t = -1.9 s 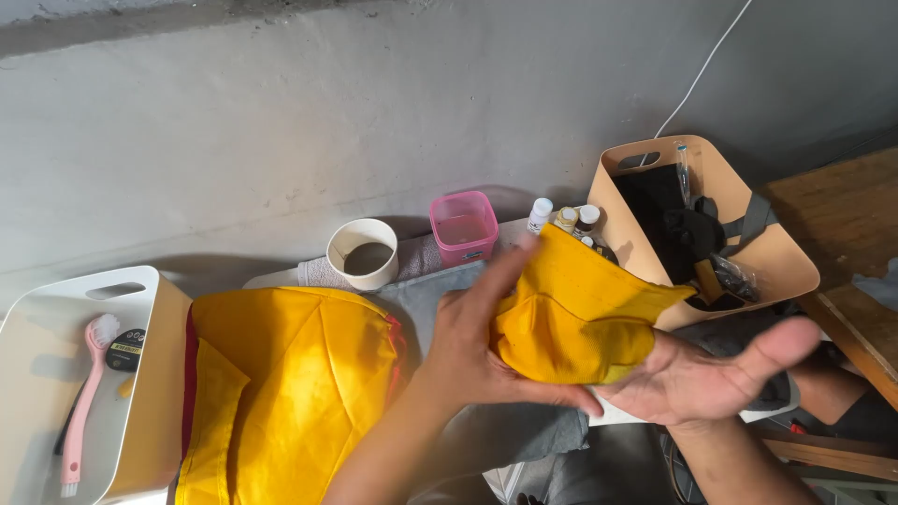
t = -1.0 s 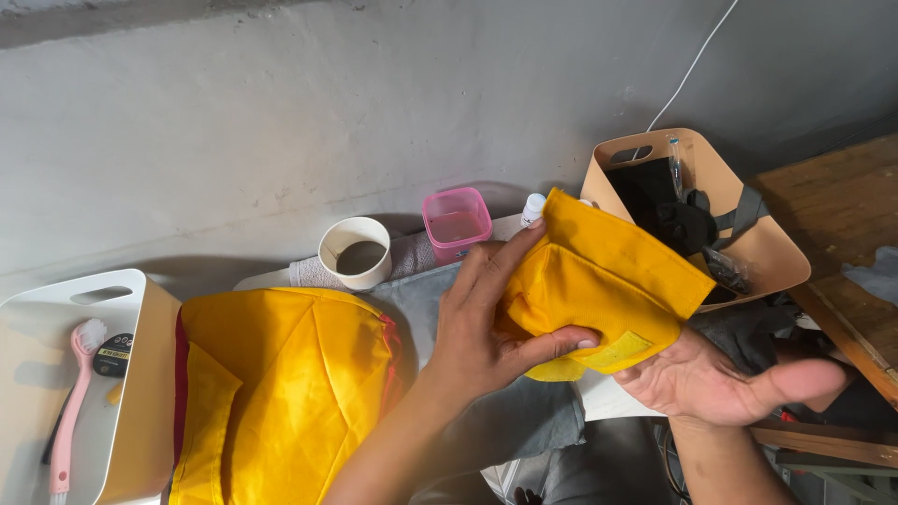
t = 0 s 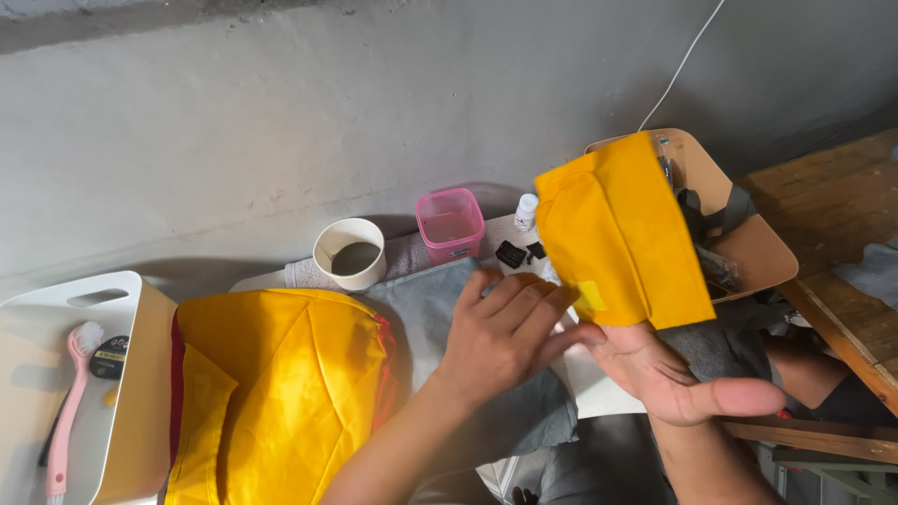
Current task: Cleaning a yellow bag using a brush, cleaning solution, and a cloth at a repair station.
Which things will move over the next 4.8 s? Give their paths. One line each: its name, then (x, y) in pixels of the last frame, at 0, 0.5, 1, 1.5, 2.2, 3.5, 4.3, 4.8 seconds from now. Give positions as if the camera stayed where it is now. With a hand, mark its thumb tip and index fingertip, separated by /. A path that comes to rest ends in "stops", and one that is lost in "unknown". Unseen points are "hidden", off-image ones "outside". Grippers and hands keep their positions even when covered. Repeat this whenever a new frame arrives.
small yellow fabric pouch: (622, 236) (594, 236) (578, 249) (534, 281) (545, 325) (486, 373) (360, 349) (380, 363)
pink long-handled brush: hidden hidden hidden hidden hidden (566, 337) (566, 337) (578, 305)
left hand: (596, 325)/(571, 297) (576, 313)/(563, 309) (576, 334)/(563, 341) (599, 351)/(569, 370) (506, 277)/(534, 307) (416, 366)/(467, 352) (306, 385)/(328, 342) (329, 389)/(354, 352)
right hand: (751, 404)/(561, 268) (720, 358)/(553, 253) (710, 376)/(549, 274) (734, 318)/(542, 274) (663, 354)/(547, 338) (608, 433)/(596, 308) (528, 343)/(528, 318) (598, 341)/(606, 343)

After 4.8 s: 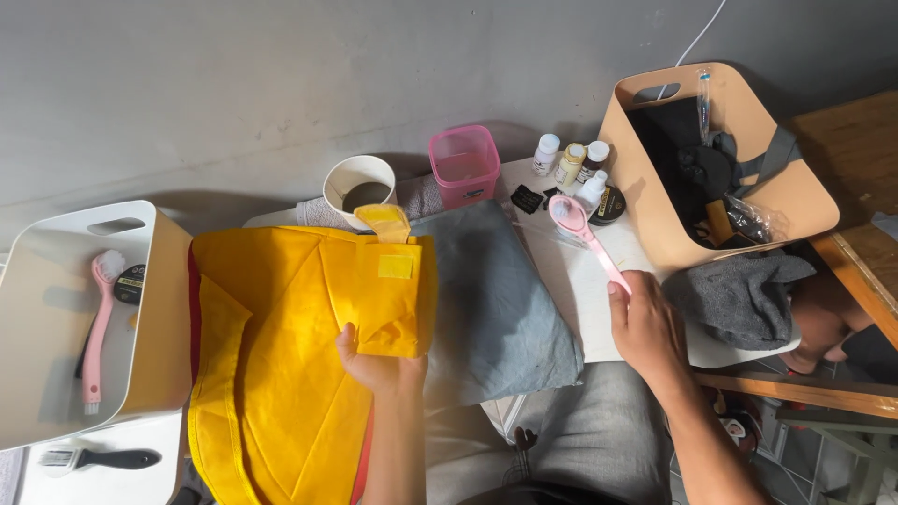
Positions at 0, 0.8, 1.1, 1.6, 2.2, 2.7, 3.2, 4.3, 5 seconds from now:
small yellow fabric pouch: (391, 295) (405, 288) (403, 288) (400, 288) (443, 286) (505, 277) (495, 272) (459, 300) (438, 296)
pink long-handled brush: (595, 245) (497, 199) (532, 198) (503, 218) (549, 227) (602, 263) (548, 236) (607, 258) (630, 253)
left hand: (341, 316)/(366, 283) (361, 306)/(380, 273) (360, 309)/(379, 274) (353, 308)/(373, 273) (416, 309)/(421, 274) (461, 310)/(481, 271) (421, 300)/(390, 270) (453, 235)/(462, 239) (456, 244)/(450, 238)
right hand: (612, 285)/(620, 288) (489, 252)/(509, 247) (499, 252)/(526, 235) (499, 276)/(521, 265) (533, 281)/(548, 268) (554, 307)/(572, 306) (534, 280)/(569, 286) (625, 289)/(598, 322) (639, 306)/(634, 316)

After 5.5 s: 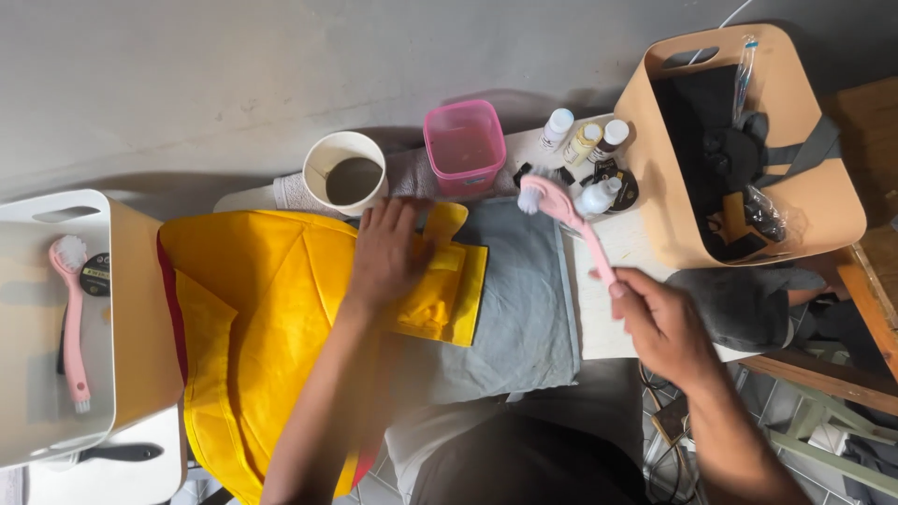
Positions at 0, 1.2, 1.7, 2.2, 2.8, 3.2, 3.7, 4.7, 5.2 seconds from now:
pink long-handled brush: (589, 241) (521, 151) (528, 169) (533, 227) (516, 306) (524, 284) (516, 316) (551, 267) (551, 267)
white spray bottle: (598, 198) (598, 198) (598, 198) (598, 198) (598, 198) (598, 198) (598, 198) (587, 198) (498, 311)
left hand: (435, 240)/(430, 210) (450, 311)/(448, 264) (436, 315)/(447, 259) (427, 289)/(434, 258) (423, 303)/(437, 257) (422, 303)/(438, 257) (424, 304)/(439, 255) (450, 276)/(461, 251) (443, 284)/(457, 250)
right hand: (618, 289)/(603, 293) (543, 172)/(546, 180) (544, 199)/(541, 183) (561, 263)/(549, 249) (546, 321)/(521, 306) (556, 296)/(531, 284) (546, 323)/(527, 316) (567, 210)/(606, 166) (508, 321)/(469, 293)

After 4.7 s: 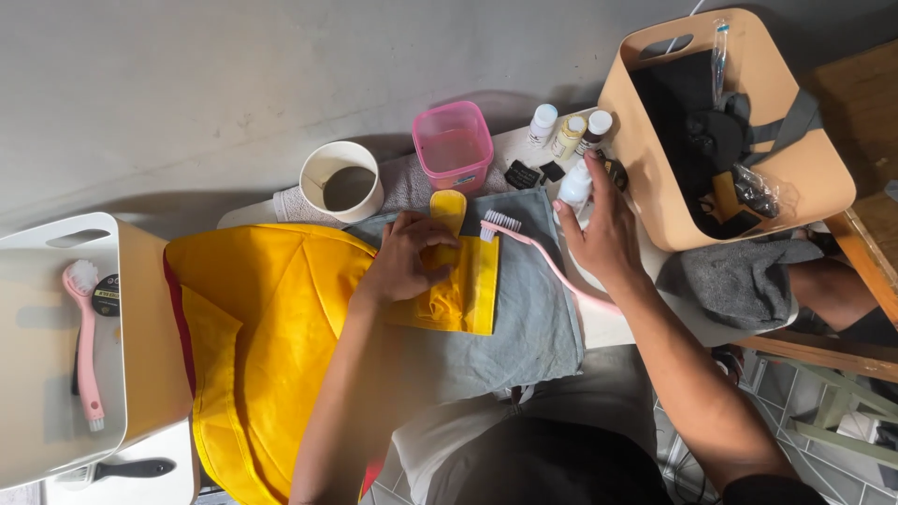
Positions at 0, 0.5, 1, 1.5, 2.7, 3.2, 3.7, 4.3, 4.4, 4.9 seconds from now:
pink long-handled brush: (551, 265) (551, 265) (551, 265) (551, 265) (551, 265) (545, 195) (504, 158) (510, 158) (514, 167) (538, 222)
white spray bottle: (575, 187) (500, 306) (498, 291) (498, 258) (606, 210) stops
left hand: (448, 274)/(457, 249) (442, 283)/(453, 249) (441, 283)/(454, 249) (441, 284)/(453, 249) (445, 294)/(454, 251) (443, 294)/(454, 250) (443, 295)/(452, 250) (444, 293)/(453, 249) (445, 294)/(453, 250) (446, 302)/(455, 250)
right hand: (557, 201)/(590, 154) (508, 315)/(468, 291) (504, 297)/(453, 266) (506, 267)/(462, 230) (577, 306)/(590, 264) (570, 241)/(558, 219) (532, 178)/(528, 177) (532, 191)/(518, 167) (539, 208)/(522, 180) (567, 261)/(557, 243)

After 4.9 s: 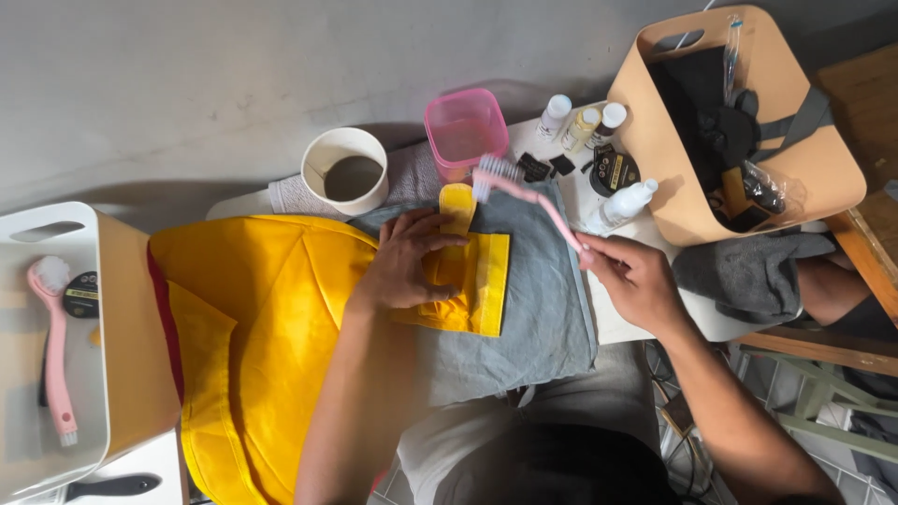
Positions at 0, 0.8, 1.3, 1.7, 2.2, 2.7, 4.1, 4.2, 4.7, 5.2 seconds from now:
pink long-handled brush: (553, 215) (547, 316) (546, 331) (549, 295) (548, 319) (558, 285) (561, 287) (560, 280) (560, 318) (562, 312)
right hand: (584, 255)/(572, 237) (579, 315)/(570, 311) (582, 325)/(564, 319) (589, 301)/(579, 294) (583, 317)/(562, 310) (583, 294)/(561, 277) (589, 290)/(566, 274) (582, 289)/(556, 269) (586, 324)/(557, 307) (591, 318)/(574, 305)

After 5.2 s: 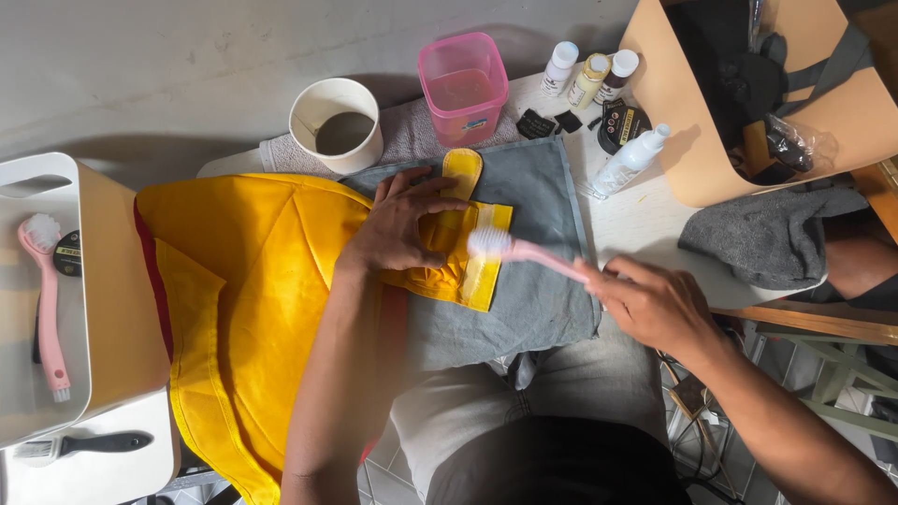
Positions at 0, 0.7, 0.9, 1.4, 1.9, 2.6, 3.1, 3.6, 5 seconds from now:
pink long-handled brush: (554, 261) (544, 278) (537, 288) (542, 290) (530, 275) (516, 105) (501, 98) (528, 109) (533, 123)
left hand: (440, 266)/(465, 209) (435, 265)/(466, 209) (436, 263)/(466, 209) (435, 264)/(466, 211) (439, 266)/(464, 207) (452, 230)/(453, 199) (457, 235)/(452, 203) (453, 217)/(453, 200) (464, 231)/(436, 213)
right hand: (595, 287)/(577, 273) (585, 301)/(562, 283) (576, 305)/(564, 292) (581, 303)/(560, 292) (569, 292)/(548, 279) (548, 125)/(542, 131) (526, 98)/(536, 116) (557, 128)/(547, 130) (559, 154)/(548, 148)

